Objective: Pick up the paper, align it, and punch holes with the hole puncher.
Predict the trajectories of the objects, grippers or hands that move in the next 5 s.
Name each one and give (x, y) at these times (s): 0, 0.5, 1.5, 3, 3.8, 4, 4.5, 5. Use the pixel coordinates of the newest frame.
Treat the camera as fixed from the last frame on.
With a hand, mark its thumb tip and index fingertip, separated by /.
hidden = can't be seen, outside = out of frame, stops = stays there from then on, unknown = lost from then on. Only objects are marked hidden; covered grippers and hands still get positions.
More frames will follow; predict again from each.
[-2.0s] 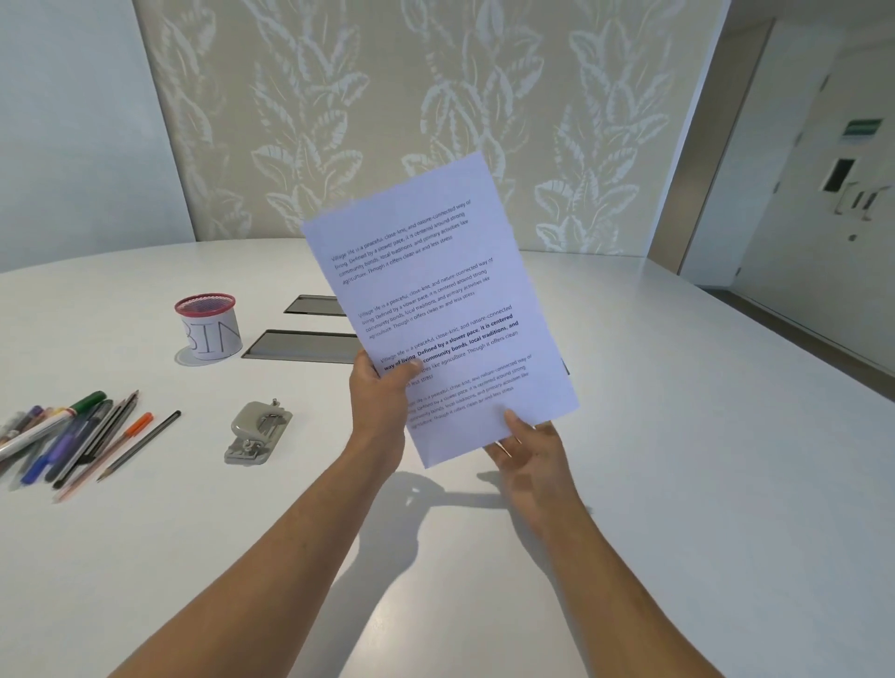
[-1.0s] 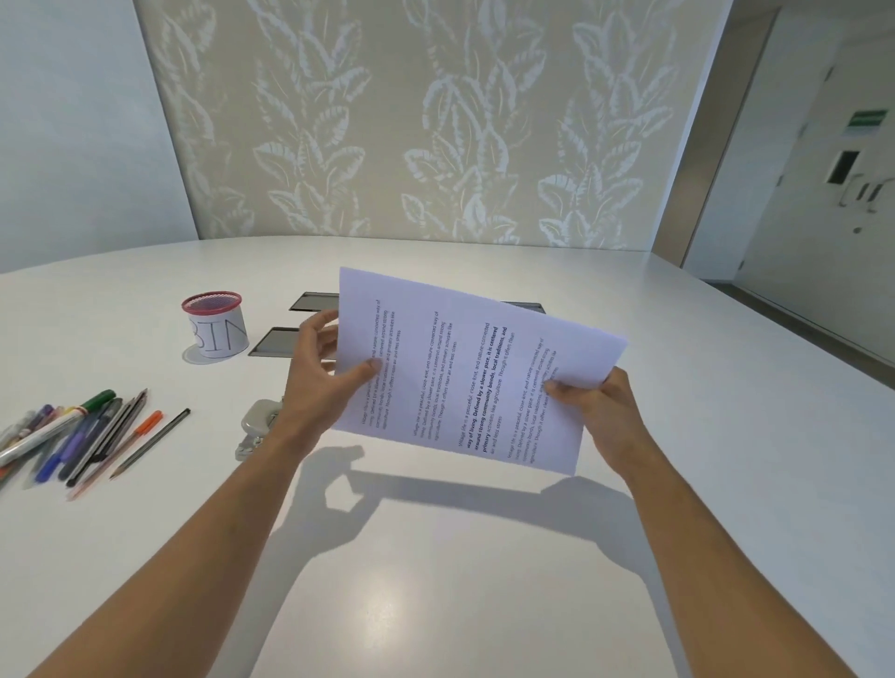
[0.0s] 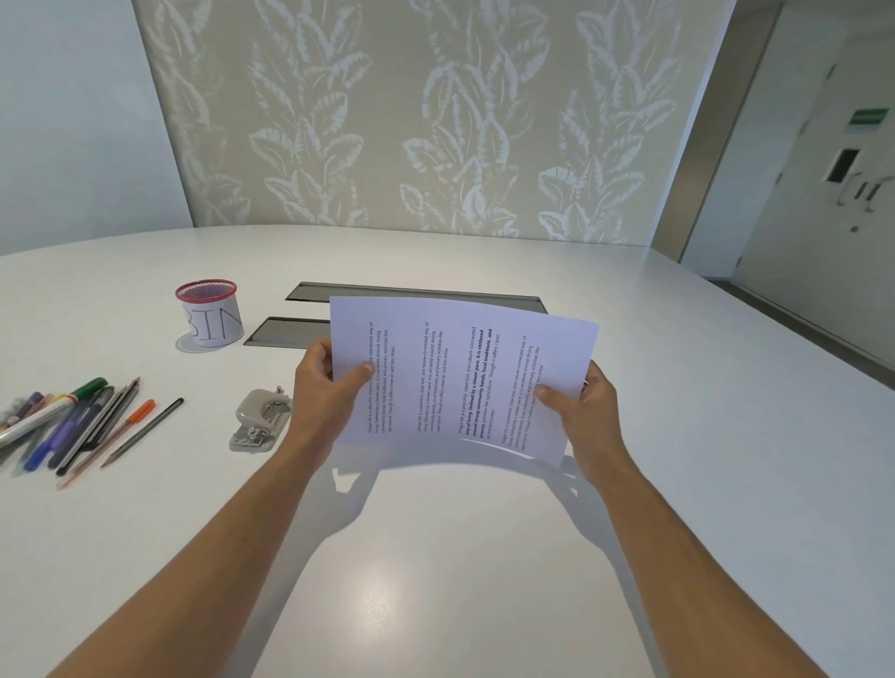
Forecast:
printed white paper: (459, 375) (461, 370) (486, 333) (463, 314) (452, 332) (455, 324) (446, 315) (457, 295)
left hand: (368, 364)/(354, 348) (371, 362)/(359, 346) (397, 364)/(388, 341) (394, 320)/(386, 298) (389, 345)/(391, 324) (392, 343)/(391, 322) (390, 348)/(385, 320) (421, 353)/(403, 331)
right hand: (536, 392)/(547, 360) (536, 392)/(549, 364) (522, 380)/(522, 365) (507, 320)/(511, 295) (491, 359)/(492, 336) (493, 359)/(493, 335) (502, 368)/(521, 349) (498, 380)/(506, 353)

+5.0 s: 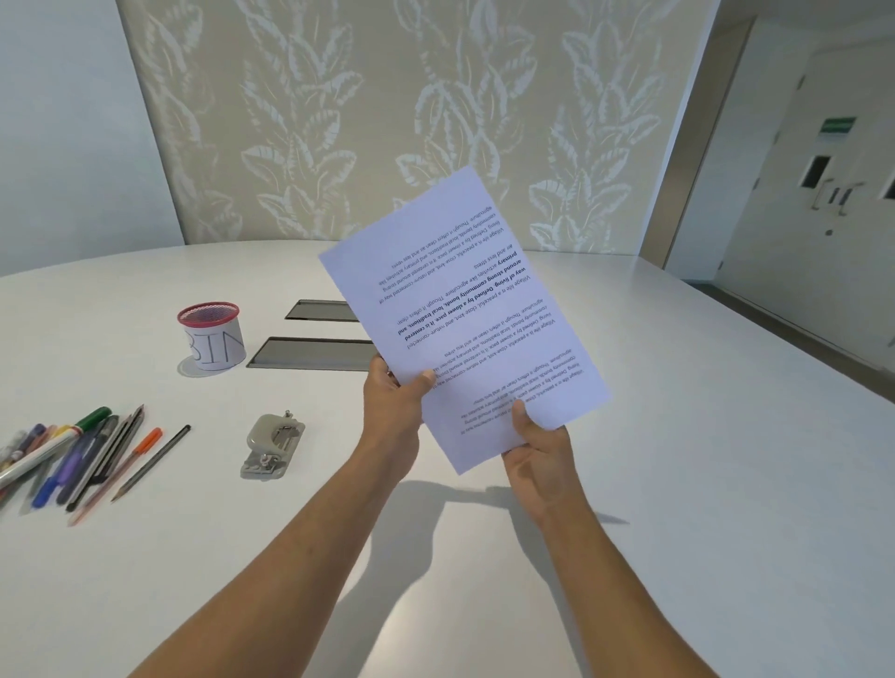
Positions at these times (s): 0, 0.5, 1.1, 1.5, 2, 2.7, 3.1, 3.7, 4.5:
printed white paper: (466, 319) (478, 363) (451, 390) (451, 378) (453, 368) (478, 338) (452, 346) (435, 339) (425, 372)
left hand: (432, 376)/(413, 354) (365, 369)/(343, 348) (361, 364)/(349, 342) (364, 362)/(357, 339) (366, 360)/(362, 335) (381, 382)/(363, 357) (390, 344)/(374, 323) (379, 334)/(369, 315) (370, 361)/(362, 338)
right hand: (510, 402)/(515, 374) (547, 383)/(547, 360) (526, 379)/(532, 362) (528, 384)/(534, 366) (543, 386)/(567, 379) (522, 364)/(536, 338) (500, 333)/(503, 309) (480, 339)/(486, 310) (474, 361)/(479, 340)

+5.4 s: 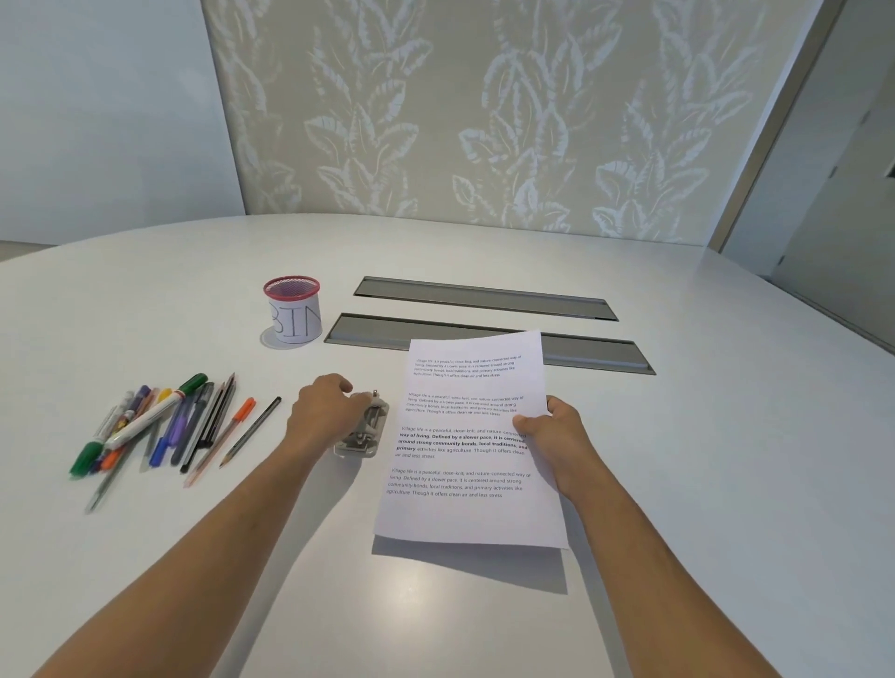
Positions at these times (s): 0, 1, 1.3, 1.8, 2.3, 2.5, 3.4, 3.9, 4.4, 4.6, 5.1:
printed white paper: (473, 436) (474, 448) (468, 446) (464, 449) stops
grey metal hole puncher: (361, 425) (383, 430) stops
left hand: (367, 393)/(350, 390) (396, 404)/(383, 410) (396, 405)/(380, 411) (394, 407)/(381, 412) (387, 369)/(370, 399) (389, 368)/(377, 396) (388, 379)/(383, 370) (388, 380)/(382, 371) (385, 384)/(383, 372) stops
right hand: (513, 425)/(509, 405) (514, 438)/(509, 418) (507, 435)/(502, 415) (502, 437)/(496, 417) (503, 441)/(495, 421) (503, 439)/(498, 420) (499, 439)/(492, 418) (506, 418)/(498, 419) (506, 423)/(496, 416) stops

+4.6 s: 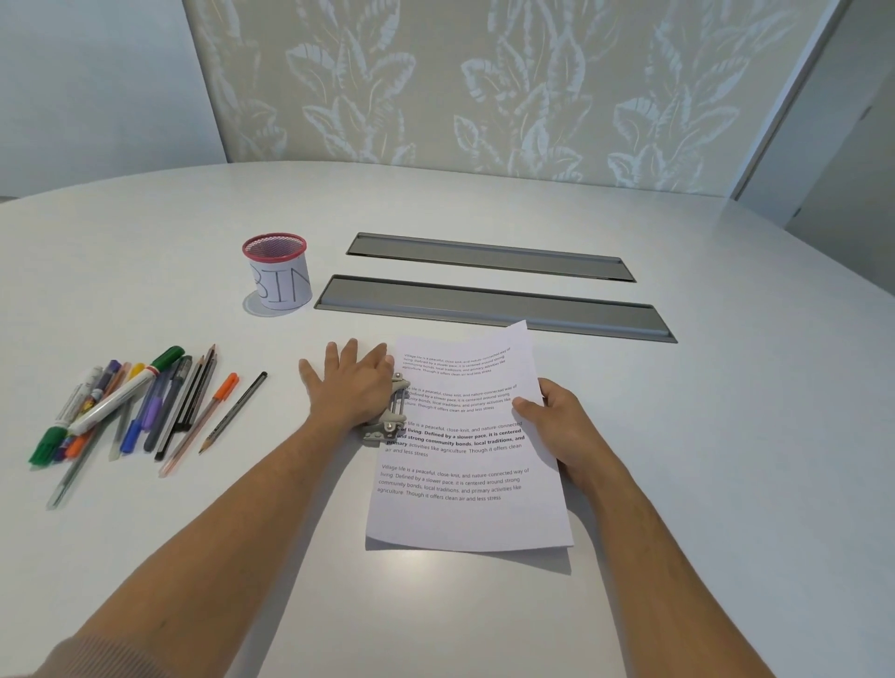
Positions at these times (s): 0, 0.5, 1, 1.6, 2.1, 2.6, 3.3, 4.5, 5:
printed white paper: (466, 435) (468, 433) (474, 422) (569, 355) (625, 344) (626, 289) (649, 309) (614, 379) (637, 377)
grey metal hole puncher: (383, 412) (385, 411) (385, 411) (410, 427) stops
left hand: (384, 357)/(380, 343) (378, 360)/(379, 345) (401, 345)/(389, 361) (519, 300)/(490, 286) (565, 328)/(549, 295) (570, 316)/(556, 289) (576, 344)/(561, 317) (517, 345)/(500, 311) (512, 331)/(483, 297)
right hand: (516, 402)/(505, 392) (518, 405)/(506, 395) (529, 402)/(516, 389) (643, 349)/(641, 329) (681, 363)/(702, 334) (727, 377)/(744, 359) (726, 410)/(742, 374) (735, 399)/(757, 371) (757, 404)/(769, 384)

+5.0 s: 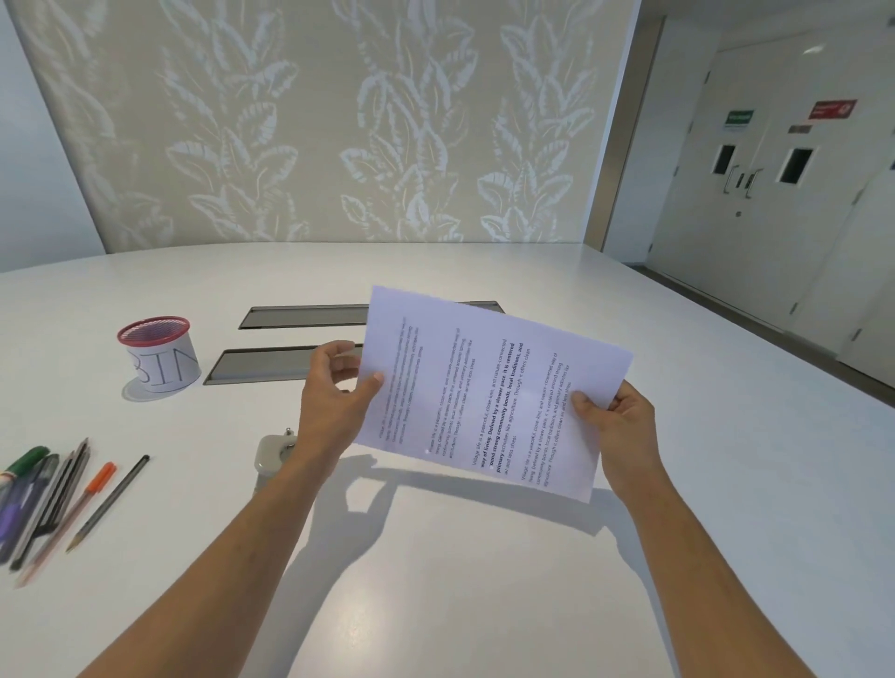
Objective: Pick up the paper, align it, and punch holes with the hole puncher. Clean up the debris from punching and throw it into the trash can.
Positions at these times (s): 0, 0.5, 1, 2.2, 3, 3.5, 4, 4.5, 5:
printed white paper: (489, 394) (487, 393) (497, 437) (533, 435) stops
grey metal hole puncher: (274, 457) (274, 457) (274, 457) (274, 457) (274, 457) (271, 464) (269, 470) (240, 460) (231, 465)
left hand: (378, 372)/(351, 348) (438, 415)/(418, 395) (439, 433)/(426, 407) (420, 444)/(409, 446) (416, 445)/(407, 445) (315, 414)/(316, 400) (270, 442)/(258, 436) (235, 431)/(221, 425) (239, 428)/(222, 422)
right hand: (574, 398)/(576, 381) (561, 435)/(570, 415) (601, 457)/(600, 437) (615, 452)/(623, 449) (447, 424)/(452, 406) (395, 458)/(406, 448) (397, 459)/(406, 440) stops

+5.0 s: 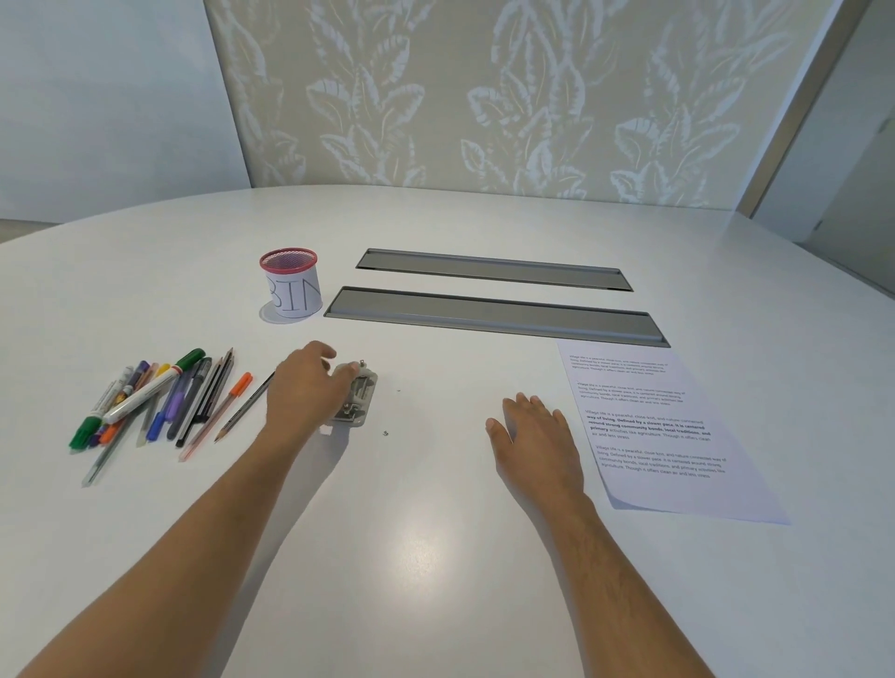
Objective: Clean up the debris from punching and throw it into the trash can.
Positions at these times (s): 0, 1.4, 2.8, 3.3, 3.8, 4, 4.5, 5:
tiny punched paper dot: (400, 389) hidden (496, 428) stops
tiny punched paper dot: (386, 433) hidden hidden hidden hidden hidden (493, 434) (488, 437)
left hand: (355, 363)/(340, 354) (437, 373)/(436, 377) (375, 428)/(387, 434) (374, 420)/(386, 427) (466, 403)/(464, 406) (491, 404)/(500, 409) (473, 377)/(473, 375) (333, 335)/(335, 337)
right hand: (497, 419)/(509, 396) (506, 366)/(482, 375) (523, 379)/(474, 371) (518, 380)/(469, 371) (518, 381)/(471, 371) (520, 384)/(473, 370) (519, 380)/(472, 369) (513, 379)/(467, 373)

